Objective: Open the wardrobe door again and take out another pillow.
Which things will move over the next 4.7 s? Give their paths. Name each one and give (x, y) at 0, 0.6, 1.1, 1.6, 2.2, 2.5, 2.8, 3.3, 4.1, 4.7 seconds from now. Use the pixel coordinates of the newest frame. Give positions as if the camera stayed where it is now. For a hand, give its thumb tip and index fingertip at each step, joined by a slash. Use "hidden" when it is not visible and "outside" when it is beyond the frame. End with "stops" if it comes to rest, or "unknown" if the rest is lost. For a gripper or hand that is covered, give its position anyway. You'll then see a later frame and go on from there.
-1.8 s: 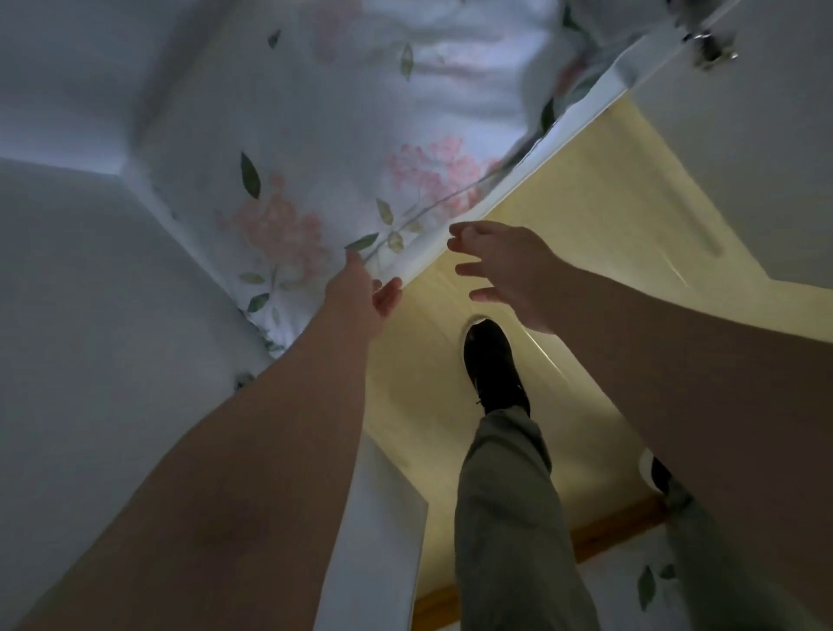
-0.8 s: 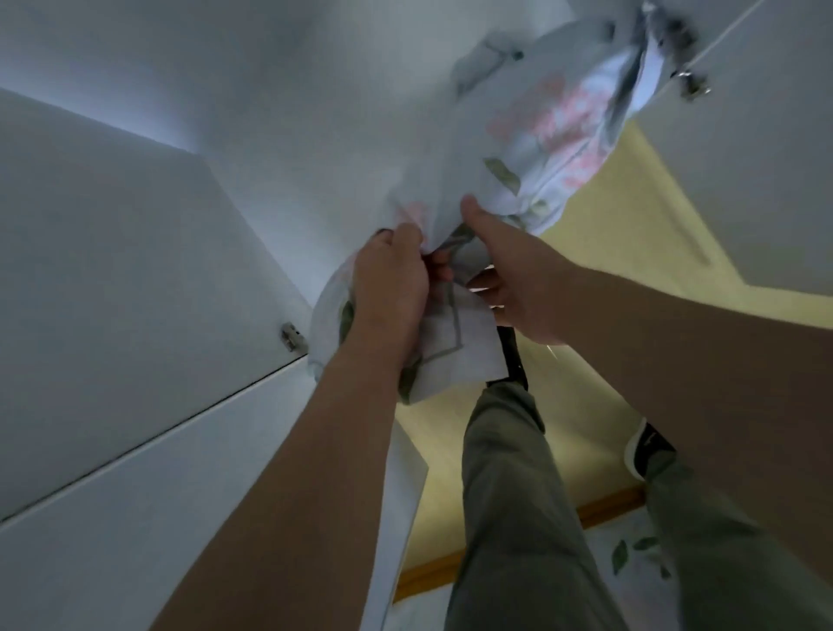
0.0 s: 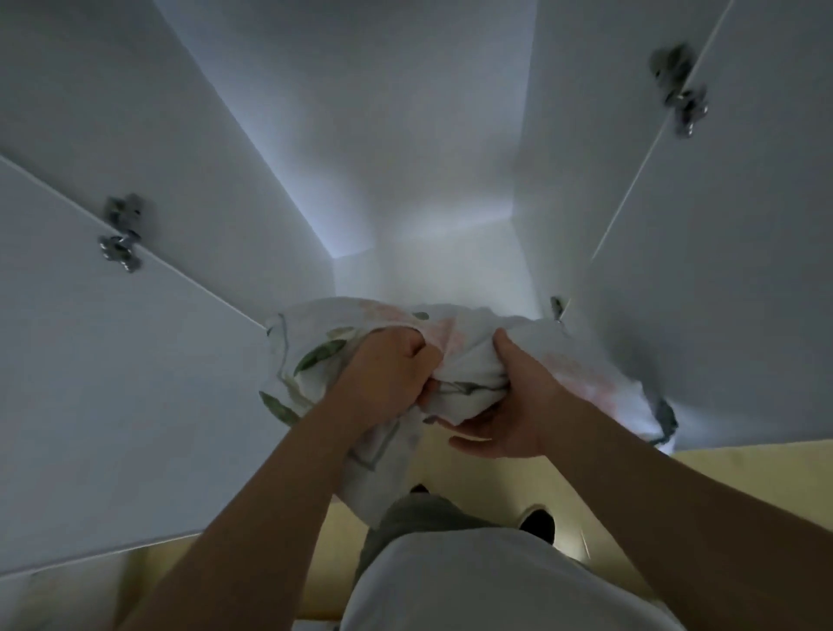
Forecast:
floral pillow: (462, 358) (353, 322) (260, 308) (258, 310) (347, 287) (407, 272) (455, 260) (437, 238) (546, 394) outside
white wardrobe door with black knob: (117, 390) (117, 390) (117, 390) outside outside (101, 198) (130, 133) (172, 75) (293, 89) (293, 89)
left hand: (427, 347)/(416, 382) (161, 296)/(129, 250) outside outside (54, 435)/(33, 450) (202, 299)/(122, 274) (278, 227)/(224, 110) (260, 183)/(273, 65) (426, 285)/(486, 283) outside
right hand: (494, 331)/(454, 386) (380, 290)/(360, 285) (285, 264)/(251, 257) (278, 266)/(243, 255) (371, 247)/(356, 230) (432, 237)/(419, 210) (479, 242)/(466, 213) (456, 238)/(456, 200) (568, 404)/(594, 370) outside

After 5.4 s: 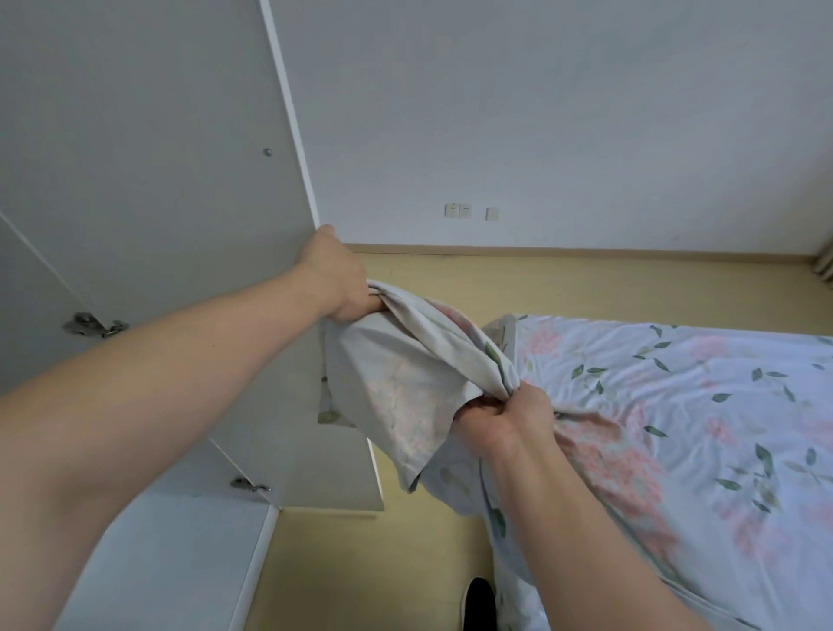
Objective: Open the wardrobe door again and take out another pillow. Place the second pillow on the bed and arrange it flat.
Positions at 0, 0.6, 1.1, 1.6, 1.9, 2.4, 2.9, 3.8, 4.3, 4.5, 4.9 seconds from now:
floral pillow: (475, 390) (422, 445) (245, 504) (245, 458) (257, 405) (334, 314) (408, 230) (516, 129) (573, 110) (605, 102) (678, 116)
white wardrobe door with black knob: (189, 215) (102, 299) outside outside outside outside hidden hidden hidden hidden hidden
left hand: (396, 298)/(345, 297) (301, 380)/(258, 390) (57, 491)/(22, 501) outside outside (143, 313)/(190, 341) (327, 193)/(337, 227) (499, 108)/(505, 110) (581, 82)/(584, 81) (618, 79)/(619, 77) (694, 95)/(695, 96)
right hand: (494, 382)/(484, 353) (440, 410)/(437, 392) (268, 481)/(270, 473) (258, 437)/(241, 419) (265, 386)/(259, 370) (341, 295)/(321, 288) (425, 210)/(406, 206) (533, 127)/(529, 122) (589, 127)/(587, 127) (610, 130)/(605, 140) (680, 133)/(671, 132)

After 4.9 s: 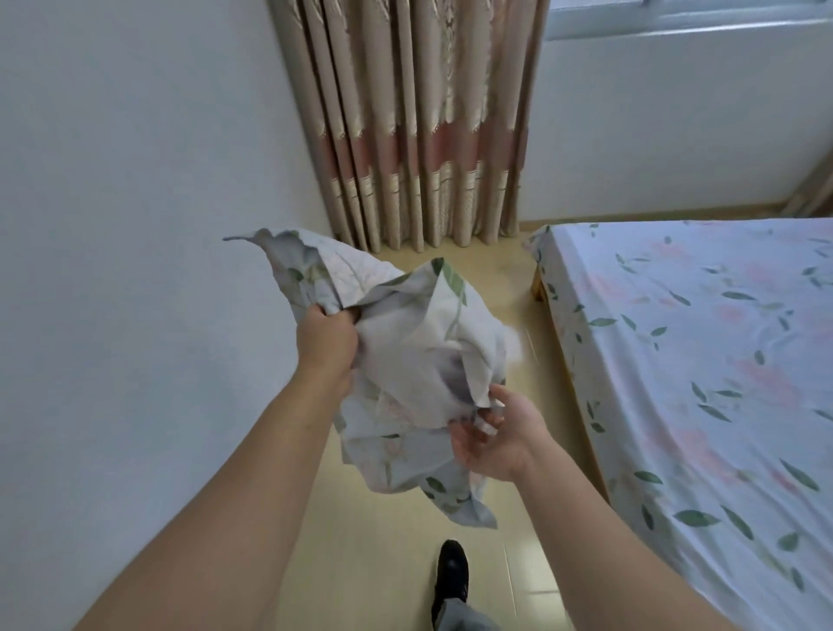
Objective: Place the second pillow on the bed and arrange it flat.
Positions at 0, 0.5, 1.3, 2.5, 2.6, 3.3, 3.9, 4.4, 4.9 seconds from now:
floral pillow: (410, 364) (414, 195) (472, 98) (633, 74) (660, 68) (753, 46) outside outside outside
left hand: (354, 302)/(353, 298) (382, 160)/(384, 157) (462, 79)/(462, 82) (596, 53)/(602, 53) (620, 52)/(633, 47) (770, 9)/(765, 34) outside outside outside
right hand: (483, 388)/(473, 407) (458, 201)/(459, 210) (503, 80)/(482, 92) (634, 74)/(643, 69) (644, 74)/(654, 69) (786, 45)/(786, 50) outside outside outside

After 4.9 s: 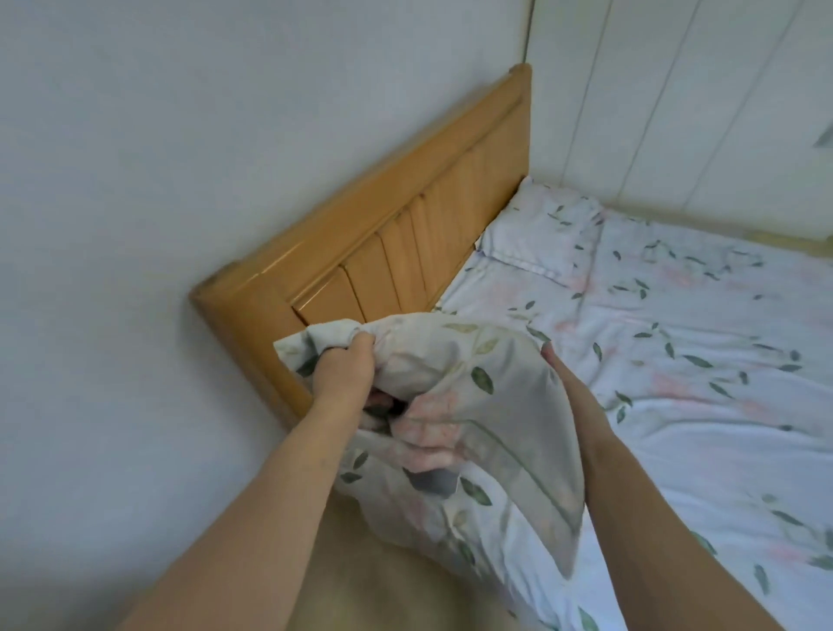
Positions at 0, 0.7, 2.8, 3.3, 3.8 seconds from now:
floral pillow: (462, 429) (446, 301) hidden (473, 346) (471, 349)
left hand: (365, 326)/(367, 341) (415, 245)/(414, 270) unknown
right hand: (533, 347)/(496, 363) (528, 280)/(524, 279) unknown

